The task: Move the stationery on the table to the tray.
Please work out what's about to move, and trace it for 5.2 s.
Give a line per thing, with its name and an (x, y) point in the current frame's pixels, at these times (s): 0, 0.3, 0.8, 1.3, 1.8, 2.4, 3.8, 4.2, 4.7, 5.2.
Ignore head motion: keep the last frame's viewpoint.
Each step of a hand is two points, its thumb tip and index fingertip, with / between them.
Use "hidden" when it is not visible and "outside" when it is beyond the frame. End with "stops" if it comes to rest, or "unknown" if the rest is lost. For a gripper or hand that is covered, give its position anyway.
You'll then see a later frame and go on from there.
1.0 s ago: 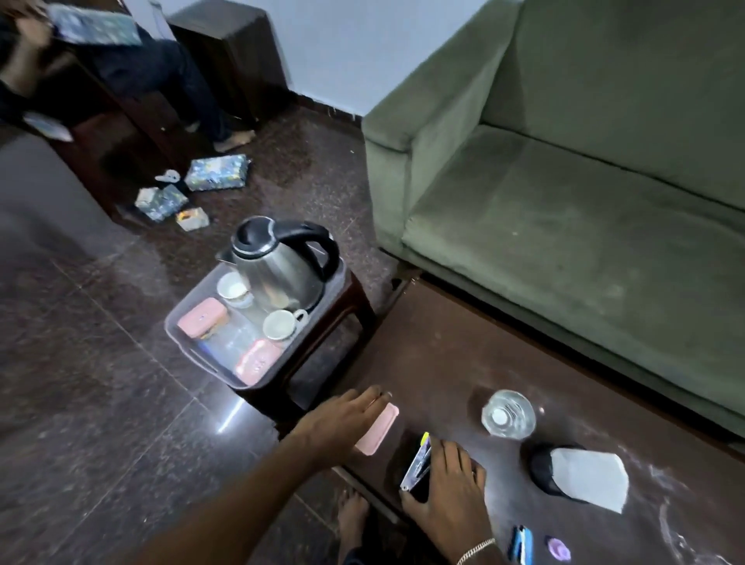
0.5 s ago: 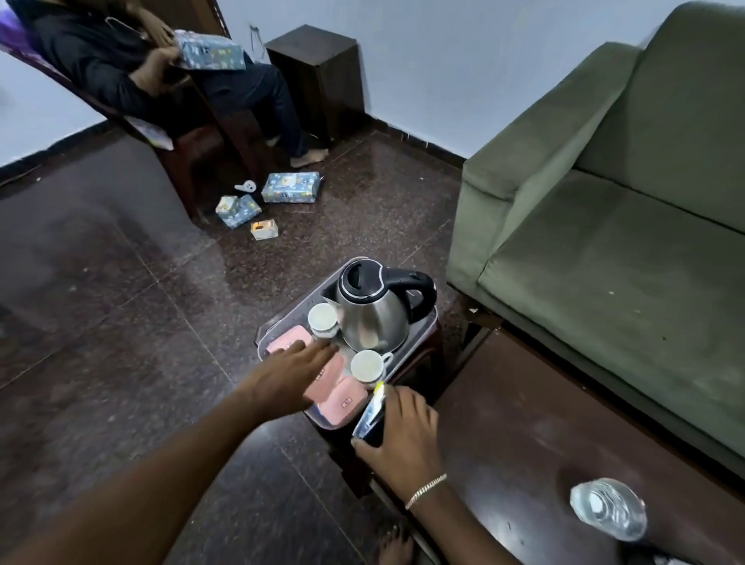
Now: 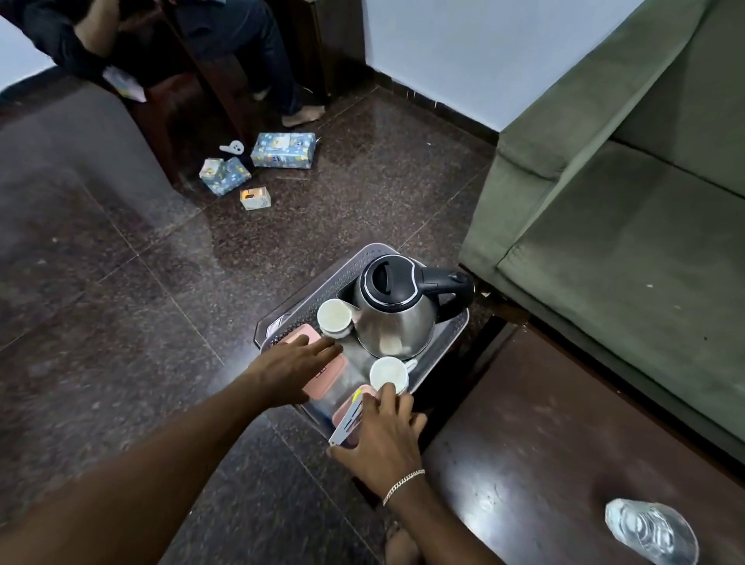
small purple-capped bottle: outside outside outside outside outside outside outside (593, 556) (386, 411) (316, 378)
small white-capped bottle: hidden hidden hidden hidden hidden outside outside outside (434, 447) (341, 371)
left hand: (299, 403)/(336, 342) (297, 404)/(339, 346) (300, 401)/(344, 345) (316, 404)/(354, 349) (364, 415)/(373, 369) outside/(600, 517) outside outside/(576, 543) (382, 419)/(383, 407) (316, 387)/(308, 376)
right hand: (328, 449)/(364, 403) (327, 447)/(369, 399) (332, 438)/(370, 393) (341, 430)/(370, 389) (384, 460)/(410, 414) outside outside outside (430, 452)/(434, 445) (345, 377)/(346, 365)

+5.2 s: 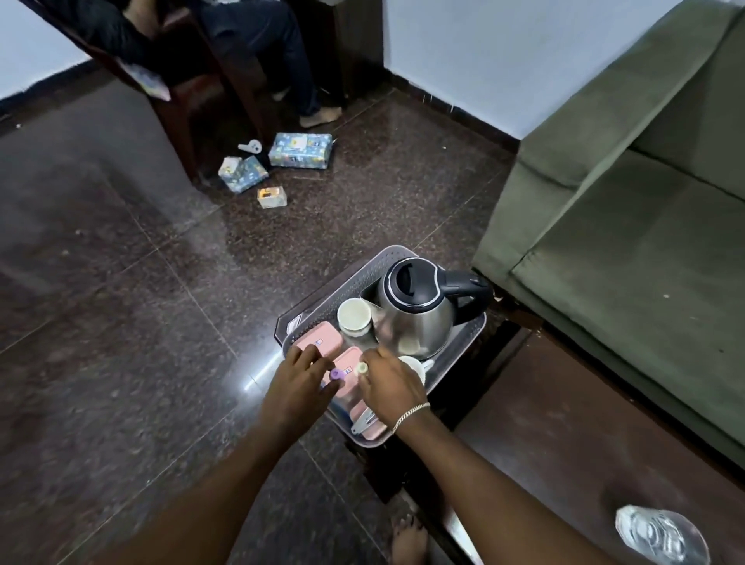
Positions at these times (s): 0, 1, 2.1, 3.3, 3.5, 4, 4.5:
small blue stapler: outside outside outside outside (580, 550) (438, 419) (324, 351)
left hand: (336, 382)/(329, 372) (353, 390)/(343, 359) outside outside (576, 547)/(564, 531) (429, 423)/(433, 406) (320, 365)/(317, 348)
right hand: (365, 374)/(366, 363) (369, 375)/(370, 356) outside outside outside/(581, 539) (447, 434)/(445, 410) (338, 352)/(329, 336)

